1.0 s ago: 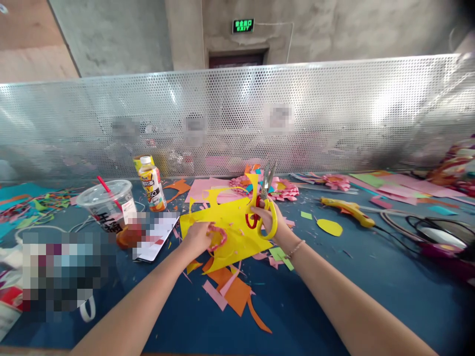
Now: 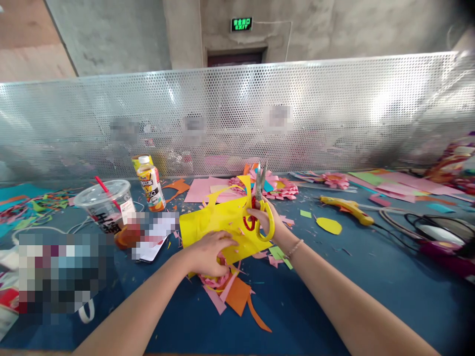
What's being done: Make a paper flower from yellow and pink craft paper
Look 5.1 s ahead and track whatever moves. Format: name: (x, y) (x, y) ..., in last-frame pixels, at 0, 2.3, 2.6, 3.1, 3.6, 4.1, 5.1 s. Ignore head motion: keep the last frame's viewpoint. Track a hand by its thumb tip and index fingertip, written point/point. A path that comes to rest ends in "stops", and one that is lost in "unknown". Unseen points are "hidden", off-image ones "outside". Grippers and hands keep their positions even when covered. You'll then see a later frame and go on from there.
yellow craft paper sheet with cut-outs: (224, 222) (229, 223) (228, 219) (207, 192) (207, 190) (206, 188) (215, 201)
yellow and red scissors: (258, 203) (260, 203) (286, 196) (286, 197) (283, 198) stops
pink paper flower with yellow center: (215, 274) (225, 252) stops
left hand: (228, 269)/(240, 246) (210, 221)/(208, 212) (204, 214)/(197, 204) (183, 203)/(174, 196) unknown
right hand: (247, 208)/(249, 199) (251, 207)/(253, 199) (270, 197)/(279, 194) (271, 197)/(280, 194) (269, 197)/(277, 195) stops

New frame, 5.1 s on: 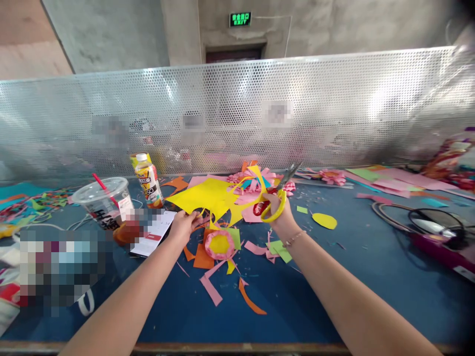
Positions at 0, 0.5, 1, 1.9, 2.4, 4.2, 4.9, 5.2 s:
yellow craft paper sheet with cut-outs: (212, 198) (211, 199) (211, 200) (211, 201) (210, 199) hidden (201, 196) (201, 198)
yellow and red scissors: (277, 195) (268, 195) (267, 196) (265, 196) (260, 197) (235, 211) (232, 216) (232, 217)
left hand: (198, 210)/(195, 211) (209, 211)/(212, 223) (219, 218)/(218, 224) (218, 219)/(214, 218) (208, 212)/(203, 218) unknown
right hand: (261, 193)/(269, 192) (255, 194)/(259, 193) (252, 196)/(256, 194) (248, 198)/(254, 195) (246, 200)/(252, 194) (235, 220)/(234, 211) (231, 225)/(230, 217) (231, 225)/(229, 216)

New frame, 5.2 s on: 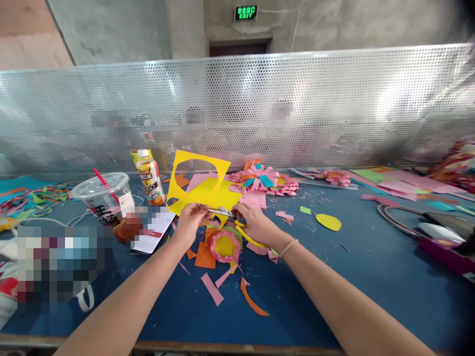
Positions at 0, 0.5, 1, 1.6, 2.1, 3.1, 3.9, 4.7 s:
left hand: (210, 209)/(206, 208) (210, 210)/(207, 209) (211, 209)/(209, 210) (212, 207)/(209, 209) (212, 208)/(208, 211) (214, 212)/(210, 213) (217, 213)/(213, 215) (219, 217)/(216, 219)
right hand: (234, 224)/(232, 215) (233, 224)/(233, 216) (233, 224)/(232, 215) (234, 225)/(231, 217) (241, 224)/(233, 219) (239, 226)/(233, 217) (238, 227)/(235, 224) (238, 226)/(234, 227)

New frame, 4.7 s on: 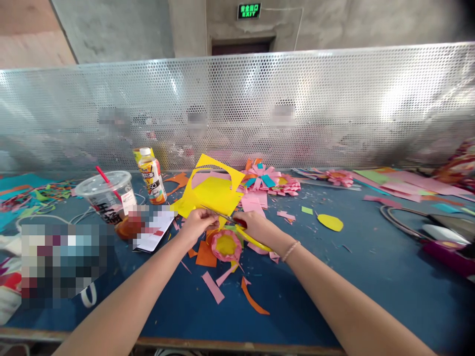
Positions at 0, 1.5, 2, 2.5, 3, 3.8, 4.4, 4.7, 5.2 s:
left hand: (220, 216)/(217, 218) (216, 209)/(212, 211) (212, 207)/(208, 209) (199, 200)/(194, 204) (201, 199)/(195, 203) (205, 200)/(199, 204) (204, 201)/(198, 204) (204, 201)/(199, 204) (208, 202)/(204, 206)
right hand: (239, 226)/(235, 226) (235, 227)/(230, 224) (231, 229)/(225, 219) (235, 228)/(229, 220) (234, 227)/(231, 222) (232, 226)/(231, 223) stops

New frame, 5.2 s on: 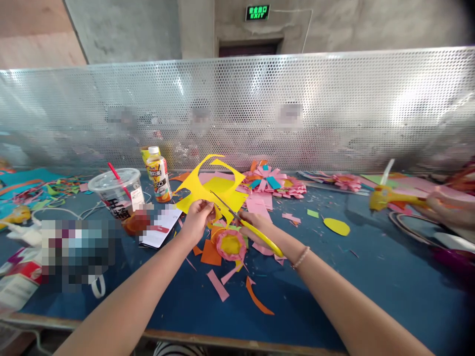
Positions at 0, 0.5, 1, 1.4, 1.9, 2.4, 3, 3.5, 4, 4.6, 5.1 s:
yellow craft paper sheet with cut-outs: (213, 191) (214, 191) (213, 191) (213, 192) (215, 193) (215, 193) (222, 194) (214, 194) (213, 196) (215, 197) (217, 195)
yellow and red scissors: (240, 219) (240, 219) (240, 219) (240, 219) (240, 218) (243, 218) (249, 220) (256, 206) (252, 208) (252, 207) (263, 202)
left hand: (215, 201)/(210, 205) (217, 203)/(212, 207) (218, 204)/(214, 207) (219, 205)/(214, 208) (222, 207)/(217, 211) (219, 207)/(219, 215) (209, 200)/(206, 201) (200, 193)/(197, 193) (199, 193)/(194, 192) (200, 195)/(196, 194) (205, 197)/(200, 195)
right hand: (241, 227)/(237, 227) (243, 226)/(241, 229) (242, 229)/(238, 229) (240, 225)/(242, 229) (239, 227)/(240, 228) (242, 223)/(241, 226) (250, 225)/(248, 224) (249, 211)/(251, 206) (248, 212)/(250, 205) (248, 212)/(250, 205) (249, 205)/(251, 200)

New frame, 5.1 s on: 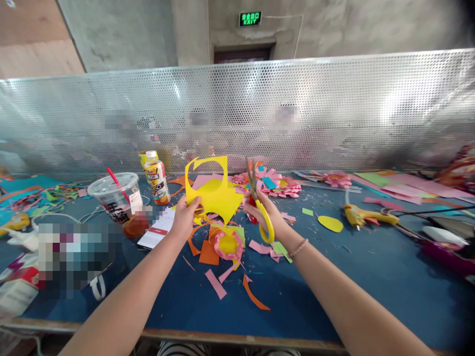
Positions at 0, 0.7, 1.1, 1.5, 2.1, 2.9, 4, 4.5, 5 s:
yellow and red scissors: (257, 202) (250, 206) (247, 202) (247, 203) (243, 209) (241, 217) (238, 228) (235, 228) (238, 219)
left hand: (201, 198)/(197, 197) (206, 203)/(203, 200) (211, 207)/(209, 203) (221, 212)/(220, 202) (219, 211)/(217, 201) (222, 214)/(222, 205) unknown
right hand: (244, 205)/(246, 200) (242, 210)/(242, 200) (238, 210)/(237, 199) (236, 211)/(237, 198) (236, 213)/(236, 195) (233, 224)/(232, 197) (239, 229)/(230, 201) (237, 232)/(227, 205) (238, 223)/(236, 198)

